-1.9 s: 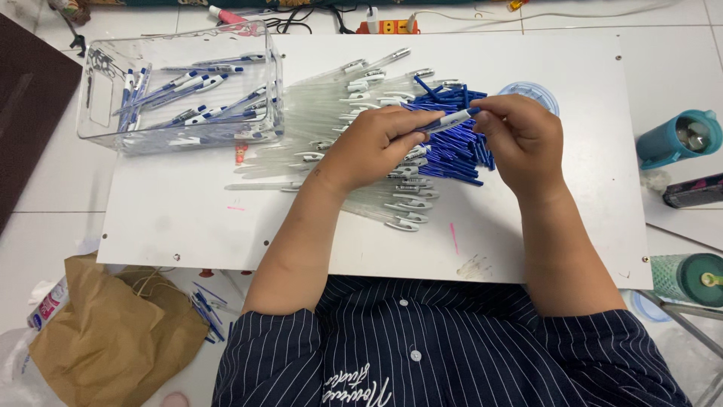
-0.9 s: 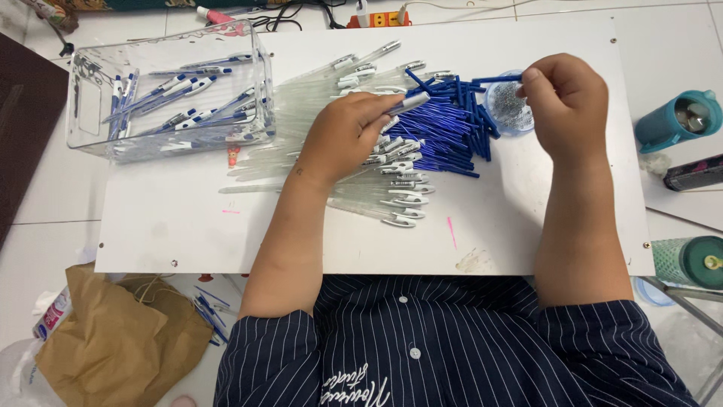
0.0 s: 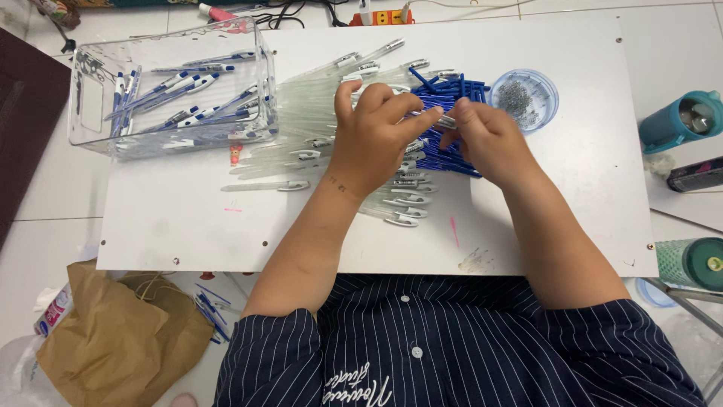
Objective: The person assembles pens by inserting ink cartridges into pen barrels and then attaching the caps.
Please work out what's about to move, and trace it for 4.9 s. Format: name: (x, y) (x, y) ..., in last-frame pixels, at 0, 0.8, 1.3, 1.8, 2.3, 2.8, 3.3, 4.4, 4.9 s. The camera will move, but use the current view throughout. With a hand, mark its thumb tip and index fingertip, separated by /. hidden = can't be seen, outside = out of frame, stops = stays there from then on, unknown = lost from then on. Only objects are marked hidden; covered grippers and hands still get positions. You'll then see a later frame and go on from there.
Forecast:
clear pen barrel with white clip: (429, 120) (392, 90) (427, 110) (429, 114) (339, 79) hidden hidden hidden hidden
left hand: (409, 118)/(435, 114) (362, 104)/(394, 84) (405, 104)/(436, 107) (416, 113)/(440, 116) (314, 93)/(337, 78) (318, 91)/(342, 77) (203, 112)/(200, 83) (402, 123)/(416, 109) (412, 129)/(422, 126)
right hand: (458, 99)/(440, 127) (467, 108)/(464, 114) (458, 102)/(445, 121) (457, 98)/(446, 123) (521, 80)/(521, 101) (514, 84)/(517, 82) (542, 78)/(541, 83) (470, 107)/(458, 96) (461, 106)/(456, 137)

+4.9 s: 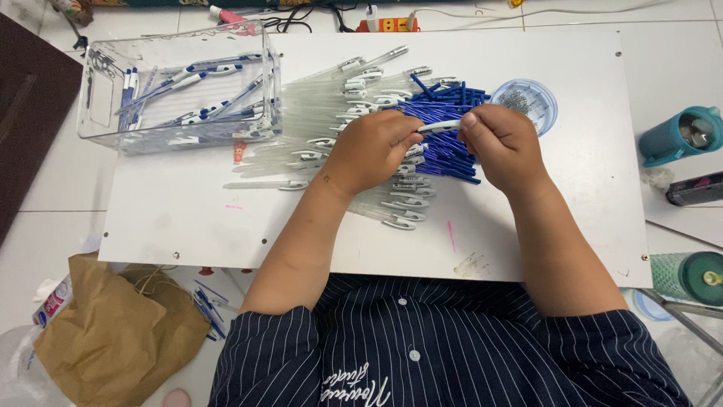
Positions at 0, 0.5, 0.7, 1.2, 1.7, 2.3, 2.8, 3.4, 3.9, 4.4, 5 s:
clear pen barrel with white clip: (425, 129) (390, 99) (391, 100) (434, 132) (415, 120) (382, 89) (399, 133) (413, 141) hidden hidden hidden
blue ink cartridge: hidden (509, 87) (495, 103) hidden hidden hidden hidden hidden hidden hidden hidden
left hand: (418, 134)/(427, 131) (382, 107)/(388, 102) (386, 110)/(386, 106) (415, 125)/(434, 123) (385, 112)/(420, 113) (351, 98)/(382, 80) (405, 113)/(404, 116) (419, 123)/(418, 132) (366, 109)/(372, 94) (341, 115)/(351, 108) (260, 93)/(235, 111)
right hand: (467, 113)/(461, 143) (538, 85)/(530, 106) (511, 107)/(524, 131) (476, 99)/(445, 130) (442, 122)/(444, 155) (487, 103)/(492, 114) (445, 113)/(449, 115) (430, 134)/(432, 113) (513, 90)/(510, 89) (516, 100)/(513, 94) (511, 93)/(517, 99)

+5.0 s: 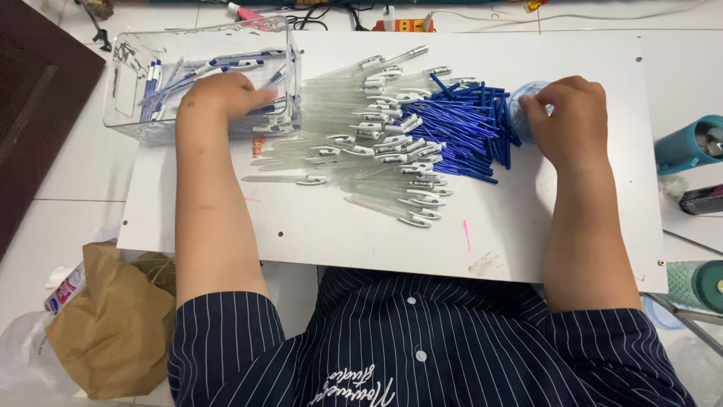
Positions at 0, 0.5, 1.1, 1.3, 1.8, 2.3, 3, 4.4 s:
clear pen barrel with white clip: hidden (258, 29) (436, 116) (436, 123) (419, 111) (413, 105) (438, 114) (423, 118)
left hand: (277, 91)/(251, 108) (248, 51)/(252, 24) (420, 127)/(433, 117) (420, 132)/(434, 123) (403, 119)/(415, 115) (400, 111)/(409, 103) (409, 112)/(431, 110) (413, 115)/(421, 117)
right hand: (526, 98)/(531, 104) (544, 85)/(541, 80) (494, 102)/(487, 100) (488, 107)/(482, 112) (552, 88)/(547, 115) (508, 113)/(511, 116) (484, 122)/(476, 128) (466, 123)/(469, 103)

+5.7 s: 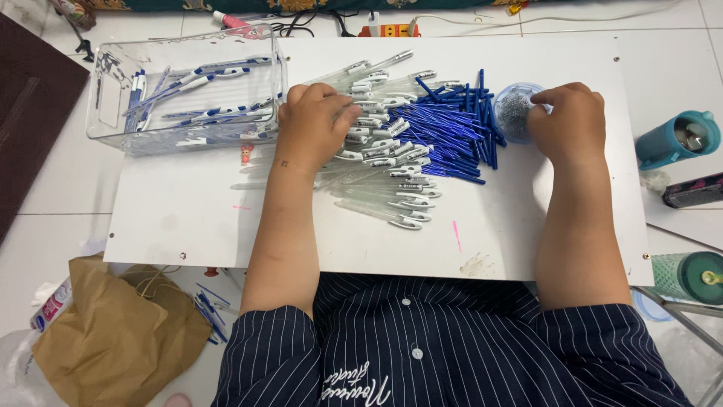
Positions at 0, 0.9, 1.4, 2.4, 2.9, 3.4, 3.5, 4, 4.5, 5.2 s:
clear pen barrel with white clip: hidden hidden hidden (418, 118) (435, 122) (432, 120) (432, 118) (410, 100) (421, 110) (402, 97)
left hand: (357, 111)/(354, 108) (244, 109)/(240, 107) (235, 113)/(236, 102) (420, 128)/(449, 88) (423, 136)/(434, 109) (415, 129)/(427, 120) (415, 126)/(425, 119) (395, 114)/(400, 103) (402, 113)/(412, 104) (378, 92)/(397, 91)
right hand: (544, 109)/(530, 97) (534, 103)/(535, 90) (526, 98)/(528, 88) (461, 123)/(456, 104) (491, 106)/(484, 102) (483, 108)/(476, 113) (486, 104)/(479, 117) (540, 83)/(538, 99) (497, 88)/(491, 104) (471, 114)/(469, 114)

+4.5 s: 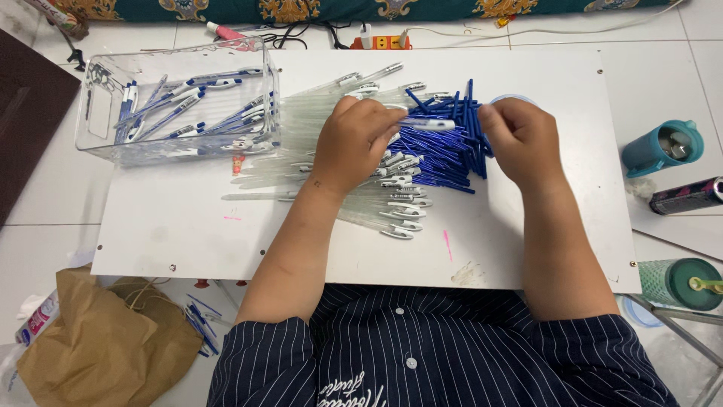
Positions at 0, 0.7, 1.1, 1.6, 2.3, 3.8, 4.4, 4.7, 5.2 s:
clear pen barrel with white clip: (413, 122) (394, 110) (379, 95) (414, 120) (331, 90) hidden hidden hidden hidden
clear pen barrel with white clip: hidden hidden hidden hidden hidden hidden (395, 102) (415, 123) (411, 131)
left hand: (394, 125)/(405, 116) (370, 105)/(389, 104) (362, 103)/(374, 93) (386, 115)/(403, 112) (330, 113)/(341, 98) (240, 114)/(244, 114) (382, 113)/(390, 101) (407, 133)/(413, 123) (402, 138)/(410, 133)
right hand: (487, 100)/(482, 116) (463, 126)/(461, 126) (472, 117)/(473, 114) (468, 109)/(444, 118) (516, 92)/(505, 102) (515, 100)/(514, 112) (468, 112)/(462, 105) (468, 117)/(463, 113) (455, 121)/(449, 133)

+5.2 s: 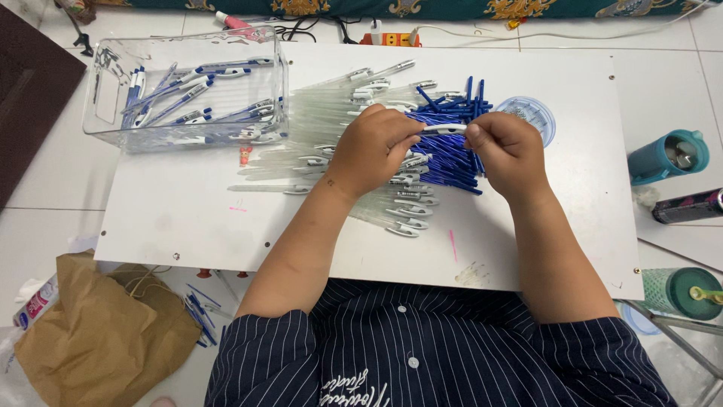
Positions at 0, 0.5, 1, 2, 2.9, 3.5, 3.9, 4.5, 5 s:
clear pen barrel with white clip: (427, 130) (417, 121) (406, 112) (432, 137) (401, 117) (406, 123) (436, 153) hidden hidden
left hand: (418, 136)/(426, 132) (410, 127)/(416, 123) (396, 120)/(403, 112) (415, 127)/(435, 128) (414, 128)/(411, 100) (401, 123)/(403, 132) (437, 154)/(425, 164) (342, 111)/(360, 104) (333, 123)/(354, 113)
right hand: (472, 121)/(465, 133) (513, 106)/(504, 141) (500, 130)/(504, 127) (459, 125)/(449, 143) (473, 122)/(473, 128) (455, 127)/(457, 114) (440, 150)/(440, 139) (532, 112)/(531, 115) (539, 111)/(536, 122)

